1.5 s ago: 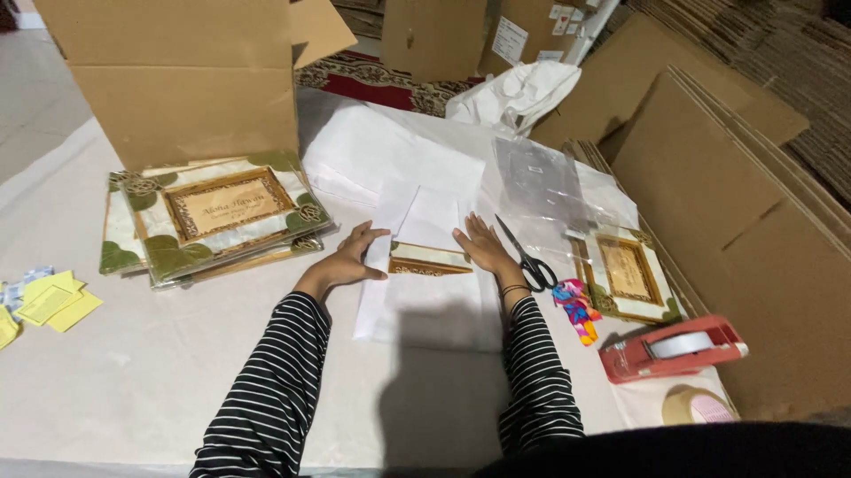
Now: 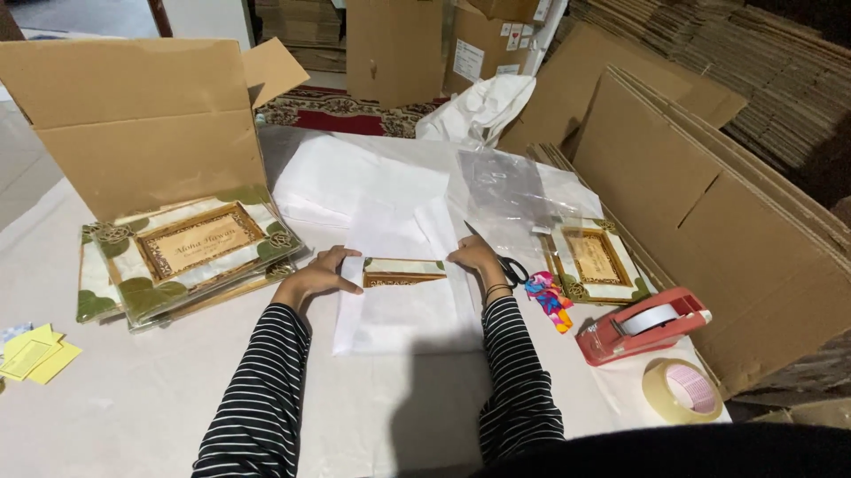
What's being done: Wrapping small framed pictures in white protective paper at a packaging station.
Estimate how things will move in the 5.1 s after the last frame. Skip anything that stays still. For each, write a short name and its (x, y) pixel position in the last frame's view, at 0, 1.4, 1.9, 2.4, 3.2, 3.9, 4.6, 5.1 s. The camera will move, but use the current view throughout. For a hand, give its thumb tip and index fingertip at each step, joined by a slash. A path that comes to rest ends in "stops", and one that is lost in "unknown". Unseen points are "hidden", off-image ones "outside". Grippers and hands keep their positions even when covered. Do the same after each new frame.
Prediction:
small framed picture in white wrapping paper: (406, 276) (406, 304) stops
left hand: (364, 295)/(360, 256) (359, 296)/(360, 289) (351, 300)/(364, 293) (344, 303)/(358, 294) (343, 299)/(357, 294) (345, 297)/(355, 300) (345, 291)/(354, 292) (343, 294)/(353, 300)
right hand: (449, 259)/(457, 252) (469, 308)/(456, 301) (470, 311)/(456, 303) (466, 309)/(459, 302) (470, 307)/(458, 305) (470, 311)/(459, 311) stops

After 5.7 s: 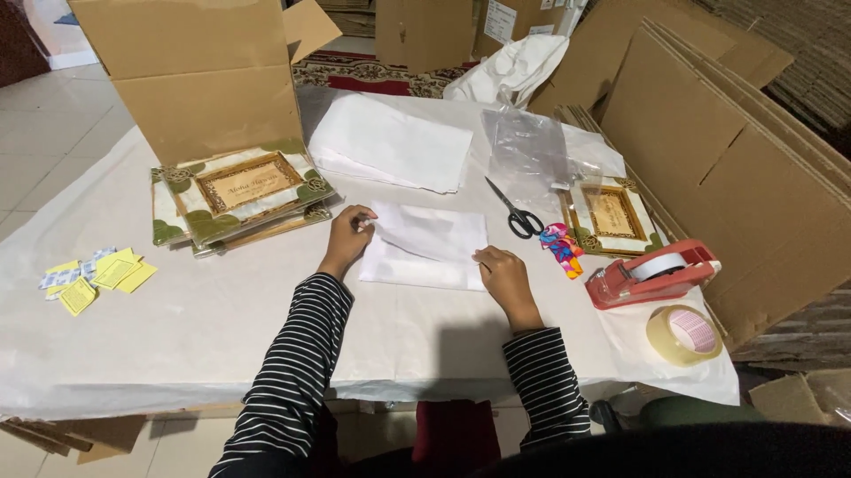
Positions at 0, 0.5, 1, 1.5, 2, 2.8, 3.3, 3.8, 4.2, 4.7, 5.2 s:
small framed picture in white wrapping paper: (424, 246) (426, 246) (429, 248) (431, 248) (431, 251) (429, 270) stops
left hand: (370, 228)/(376, 217) (372, 243)/(388, 234) (370, 265)/(388, 250) (379, 259)/(384, 258) (381, 261)/(385, 260) (379, 285)/(381, 286) (377, 286)/(382, 283) (376, 288)/(380, 286) (376, 292)/(379, 291) (398, 314)/(398, 288) (428, 326)/(416, 284)
right hand: (484, 261)/(473, 260) (485, 262)/(474, 261) (485, 261)/(474, 262) (484, 261)/(476, 261) (482, 263)/(476, 263) (489, 285)/(477, 287) (489, 283)/(478, 286) (488, 285)/(478, 294) (489, 289)/(478, 294) (460, 318)/(466, 289) (467, 314)/(474, 290)

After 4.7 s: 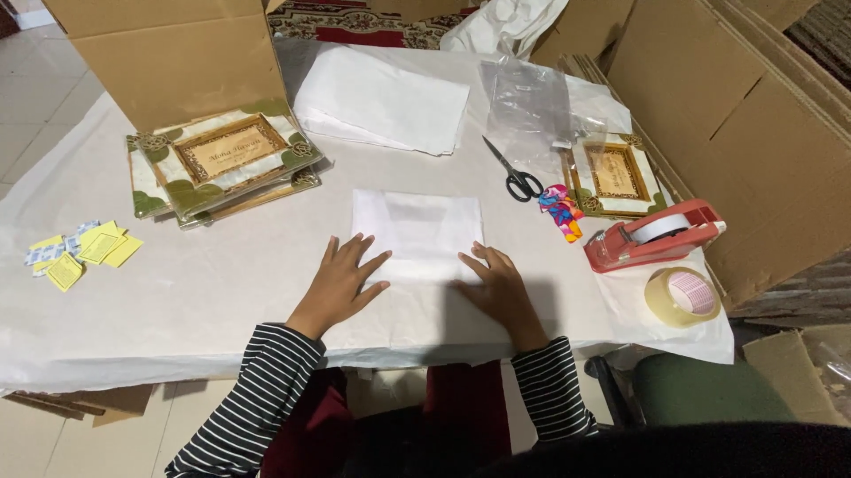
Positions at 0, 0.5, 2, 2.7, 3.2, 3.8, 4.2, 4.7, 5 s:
left hand: (389, 283)/(389, 256) (420, 295)/(407, 252) (410, 292)/(403, 254) (410, 294)/(402, 256) stops
right hand: (453, 285)/(460, 256) (460, 281)/(468, 256) (631, 223)/(616, 228) (618, 225)/(602, 231) (614, 231)/(599, 241) (615, 234)/(600, 241) stops

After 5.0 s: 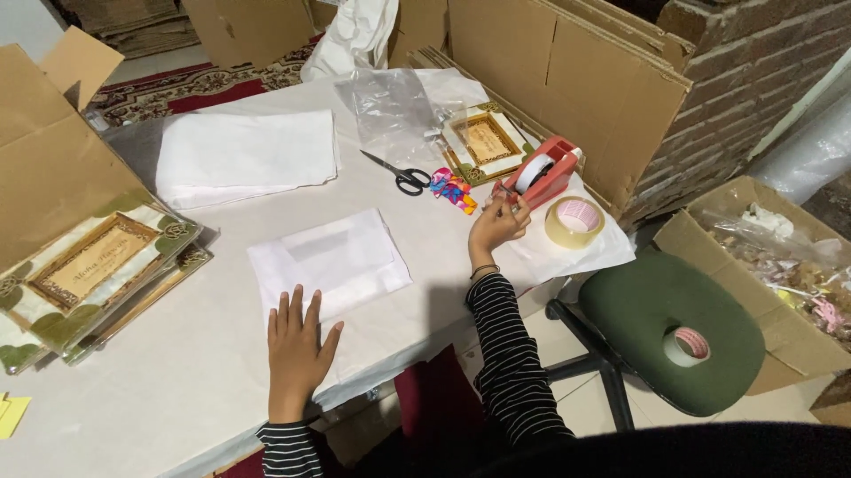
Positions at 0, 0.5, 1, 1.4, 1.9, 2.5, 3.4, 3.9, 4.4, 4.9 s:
strip of clear tape: hidden hidden hidden hidden hidden hidden (347, 234) (338, 268) stops
left hand: (338, 326)/(318, 291) (337, 327)/(318, 291) (339, 327)/(318, 292) (338, 327)/(318, 293) (339, 328)/(318, 291) (337, 327)/(316, 292) (338, 328)/(315, 297) (318, 314)/(311, 300) (326, 285)/(328, 270) (333, 282)/(336, 280)
right hand: (501, 193)/(489, 198) (501, 196)/(493, 201) (503, 197)/(500, 197) (503, 198)/(500, 198) (503, 197)/(489, 200) (506, 198)/(487, 202) (336, 246)/(332, 249) (341, 286)/(337, 288) (356, 284)/(358, 290) (356, 284)/(358, 291)

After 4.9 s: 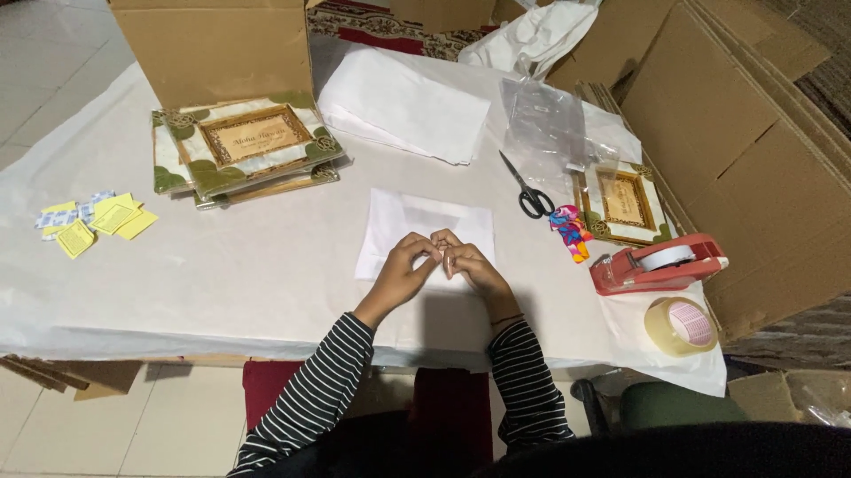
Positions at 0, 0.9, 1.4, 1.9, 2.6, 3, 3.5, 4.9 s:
strip of clear tape: (441, 254) (423, 258) (425, 257) (424, 248) (428, 248) (428, 254) stops
left hand: (439, 258)/(442, 258) (414, 248)/(422, 257) (421, 260)/(419, 251) (419, 256)/(429, 246) (418, 250)/(424, 240) (418, 254)/(423, 244) (418, 259)/(419, 253) (421, 254)/(419, 256)
right hand: (450, 270)/(449, 277) (439, 267)/(426, 266) (441, 269)/(425, 264) (439, 276)/(426, 245) (434, 271)/(435, 237) (443, 252)/(439, 256) (443, 262)/(447, 266) (445, 260)/(450, 267)

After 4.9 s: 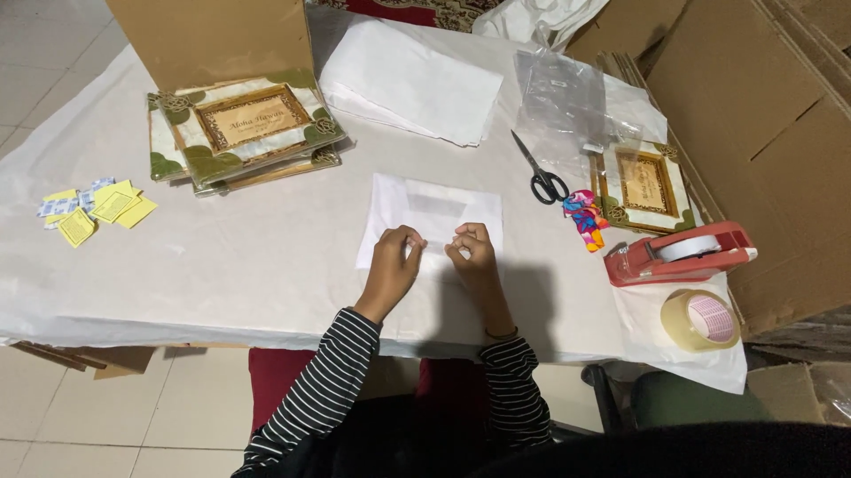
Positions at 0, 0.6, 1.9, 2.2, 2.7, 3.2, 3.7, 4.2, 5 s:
small framed picture in white wrapping paper: (432, 226) (431, 224) (430, 232) (426, 233) (427, 248) (424, 254) (369, 248) (213, 261) (212, 256)
left hand: (423, 243)/(421, 245) (422, 249)/(416, 248) (406, 278)/(387, 245) (395, 283)/(373, 248) (360, 266)/(357, 260) (371, 259)/(362, 244) (312, 249)/(287, 235) (139, 269)/(128, 268) (113, 225)/(99, 217)
right hand: (450, 248)/(454, 256) (449, 253)/(455, 260) (459, 276)/(504, 258) (471, 273)/(502, 257) (483, 273)/(483, 261) (484, 287)/(491, 256) (497, 276)/(484, 257) (493, 279)/(480, 265) (491, 280)/(480, 267)

